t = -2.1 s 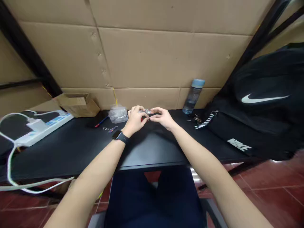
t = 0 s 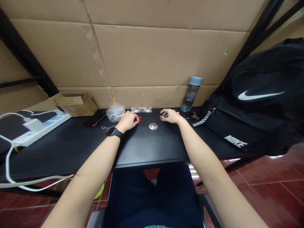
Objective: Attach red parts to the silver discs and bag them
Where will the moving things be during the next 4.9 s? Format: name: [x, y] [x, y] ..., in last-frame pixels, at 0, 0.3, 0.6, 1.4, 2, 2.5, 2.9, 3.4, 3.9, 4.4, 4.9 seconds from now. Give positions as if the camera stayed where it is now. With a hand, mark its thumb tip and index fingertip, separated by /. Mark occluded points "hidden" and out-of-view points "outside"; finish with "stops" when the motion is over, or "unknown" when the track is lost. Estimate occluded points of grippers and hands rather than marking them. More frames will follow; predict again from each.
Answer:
silver disc: [163, 118] [163, 117] [162, 117] [162, 114] [150, 113] [147, 112] [147, 112] [148, 111] [148, 111] [148, 112] [150, 123]
small red part: hidden hidden hidden [140, 117] [144, 113] [145, 112] [146, 112] [146, 112] [146, 113] [148, 117] [149, 120]
left hand: [137, 121]/[138, 122] [137, 120]/[138, 123] [138, 120]/[137, 121] [139, 115]/[139, 117] [144, 114]/[144, 115] [145, 113]/[145, 113] [145, 113]/[145, 113] [147, 114]/[146, 114] [147, 115]/[146, 116] [145, 113]/[145, 113] [148, 120]/[148, 119]
right hand: [163, 120]/[161, 114] [163, 121]/[161, 114] [163, 121]/[161, 113] [162, 118]/[160, 111] [150, 118]/[149, 109] [147, 119]/[148, 109] [147, 119]/[148, 109] [149, 114]/[149, 109] [149, 115]/[148, 109] stops

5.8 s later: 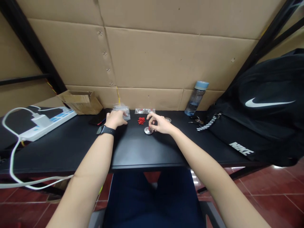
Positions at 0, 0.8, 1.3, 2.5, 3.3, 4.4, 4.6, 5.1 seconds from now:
silver disc: [149, 130] [149, 130] [151, 133] [152, 115] hidden hidden hidden hidden
silver disc: [155, 125] [157, 128] [156, 129] [154, 115] [160, 116] [160, 121] [160, 121] [161, 124]
small red part: [150, 129] [150, 129] hidden [150, 115] hidden hidden hidden hidden
small red part: hidden [157, 127] [157, 126] [156, 115] [163, 115] hidden hidden hidden
small clear plastic bag: [122, 111] [141, 106] [154, 120] stops
left hand: [128, 122]/[126, 116] [142, 111]/[142, 111] [154, 132]/[151, 130] [150, 115]/[150, 115] [155, 129]/[157, 129] [156, 132]/[161, 130] stops
right hand: [152, 126]/[148, 120] [157, 120]/[154, 114] [158, 128]/[158, 127] [155, 113]/[156, 114] [158, 120]/[156, 111] [161, 127]/[159, 120] [159, 125]/[158, 120] [164, 128]/[161, 127]

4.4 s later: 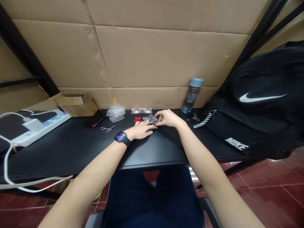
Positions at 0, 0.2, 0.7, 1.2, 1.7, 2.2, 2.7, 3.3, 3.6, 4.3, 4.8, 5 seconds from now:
small clear plastic bag: [150, 119] [150, 119] [150, 119] [150, 119] [151, 121] [150, 121] [150, 118] [151, 121] [152, 122] [149, 118] [150, 115] [155, 110]
left hand: [152, 132]/[157, 129] [152, 132]/[158, 129] [152, 133]/[157, 129] [152, 134]/[157, 130] [151, 131]/[154, 130] [147, 123]/[146, 124] [144, 119]/[144, 114] [146, 122]/[149, 120] [150, 125]/[149, 123] [144, 119]/[145, 113] [142, 116]/[142, 110] [136, 112]/[135, 107]
right hand: [157, 126]/[155, 120] [155, 124]/[154, 119] [161, 127]/[157, 126] [157, 125]/[156, 121] [152, 120]/[152, 115] [155, 123]/[155, 122] [154, 119]/[156, 117] [155, 121]/[153, 120] [152, 125]/[153, 122] [153, 121]/[152, 114] [154, 116]/[154, 110] [159, 112]/[161, 106]

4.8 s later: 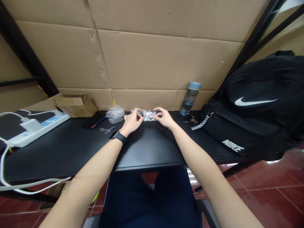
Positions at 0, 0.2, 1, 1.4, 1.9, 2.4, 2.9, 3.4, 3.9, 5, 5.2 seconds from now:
silver disc: hidden [162, 120] [162, 120] [161, 119] [161, 120] [162, 120] [160, 116] [148, 114] stops
small red part: hidden hidden hidden hidden hidden [141, 120] [141, 118] [145, 114] hidden [147, 116] [149, 119]
small clear plastic bag: [149, 117] [154, 111] stops
left hand: [141, 118]/[141, 112] [135, 114]/[135, 109] [136, 125]/[135, 124] [136, 125]/[135, 125] [135, 123]/[135, 125] [139, 121]/[141, 120] [141, 118]/[142, 118] [145, 115]/[145, 116] stops
right hand: [153, 118]/[153, 111] [157, 114]/[160, 108] [159, 112]/[161, 110] [161, 124]/[159, 117] [161, 123]/[161, 117] [162, 124]/[160, 117] [160, 121]/[158, 115] [149, 121]/[149, 110] [148, 122]/[147, 110] [149, 119]/[149, 113] [150, 120]/[149, 113]

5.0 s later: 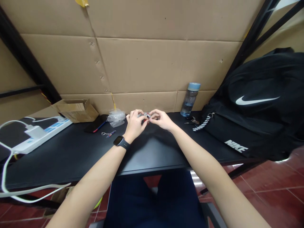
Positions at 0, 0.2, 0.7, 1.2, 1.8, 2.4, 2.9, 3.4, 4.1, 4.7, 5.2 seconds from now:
silver disc: [148, 117] [149, 118] [151, 130] [150, 133] stops
silver disc: hidden hidden hidden [162, 123] [163, 123] [156, 119] [146, 116] stops
small red part: [147, 119] [149, 122] [151, 127] [149, 131] stops
left hand: [147, 121]/[147, 121] [147, 120]/[147, 120] [148, 127]/[149, 122] [139, 129]/[139, 128] [140, 124]/[140, 126] [141, 120]/[143, 120] [143, 117]/[141, 111] unknown
right hand: [150, 122]/[149, 116] [151, 123]/[150, 116] [154, 125]/[150, 118] [161, 127]/[157, 121] [164, 126]/[161, 120] [156, 124]/[156, 115] [148, 121]/[150, 112] [146, 123]/[148, 114] [147, 122]/[149, 117] stops

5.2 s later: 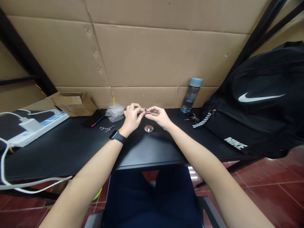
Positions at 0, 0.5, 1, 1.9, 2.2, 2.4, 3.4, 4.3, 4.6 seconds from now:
silver disc: [149, 129] [149, 129] [149, 129] [149, 129] [150, 129] [151, 129] [147, 115] [147, 116] hidden
silver disc: [146, 111] [147, 113] [150, 119] [159, 128] [158, 129] [156, 128] [149, 115] [149, 116] [156, 110]
small red part: [148, 127] [148, 127] [148, 127] [148, 127] [148, 125] [147, 123] [145, 115] [146, 116] hidden
small red part: [144, 112] [145, 114] [151, 117] [160, 124] [159, 126] [158, 125] [151, 116] hidden hidden
small clear plastic bag: hidden hidden hidden [126, 98] [152, 117] [153, 116] hidden hidden [153, 117]
left hand: [144, 113]/[145, 114] [145, 114]/[145, 114] [143, 112]/[144, 112] [133, 111]/[131, 105] [154, 125]/[154, 123] [151, 127]/[150, 128] [145, 115]/[145, 116] [146, 115]/[146, 115] [151, 121]/[149, 117]
right hand: [147, 117]/[149, 112] [149, 114]/[147, 114] [152, 119]/[152, 120] [162, 126]/[162, 127] [161, 129]/[159, 127] [159, 128]/[158, 127] [152, 114]/[152, 115] [148, 115]/[146, 110] [154, 111]/[153, 104]

